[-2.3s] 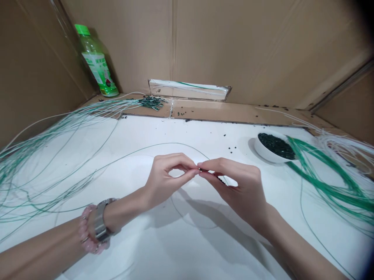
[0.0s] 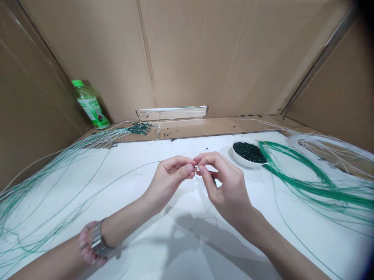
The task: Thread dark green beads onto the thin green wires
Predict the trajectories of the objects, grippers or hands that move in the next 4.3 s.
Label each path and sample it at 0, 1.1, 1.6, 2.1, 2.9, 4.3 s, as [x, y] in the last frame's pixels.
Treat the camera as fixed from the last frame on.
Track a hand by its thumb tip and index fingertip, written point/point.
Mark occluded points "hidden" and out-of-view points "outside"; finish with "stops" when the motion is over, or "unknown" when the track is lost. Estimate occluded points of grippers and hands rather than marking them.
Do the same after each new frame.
thin green wire strung with dark green beads: [206, 174] [210, 177] [209, 179] [200, 180] [202, 191] [206, 184]
left hand: [197, 165]/[196, 166] [195, 166]/[195, 167] [195, 173]/[195, 171] [193, 171]/[195, 169] [193, 171]/[193, 172] [198, 164]/[195, 168]

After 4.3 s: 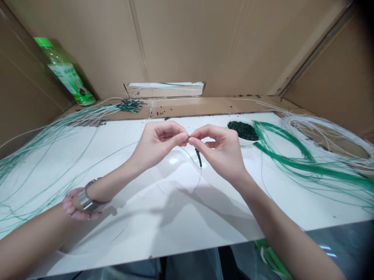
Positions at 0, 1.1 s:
thin green wire strung with dark green beads: [198, 156] [209, 150]
left hand: [190, 136]/[188, 141] [200, 132]/[197, 136]
right hand: [191, 140]/[190, 143] [203, 136]/[201, 138]

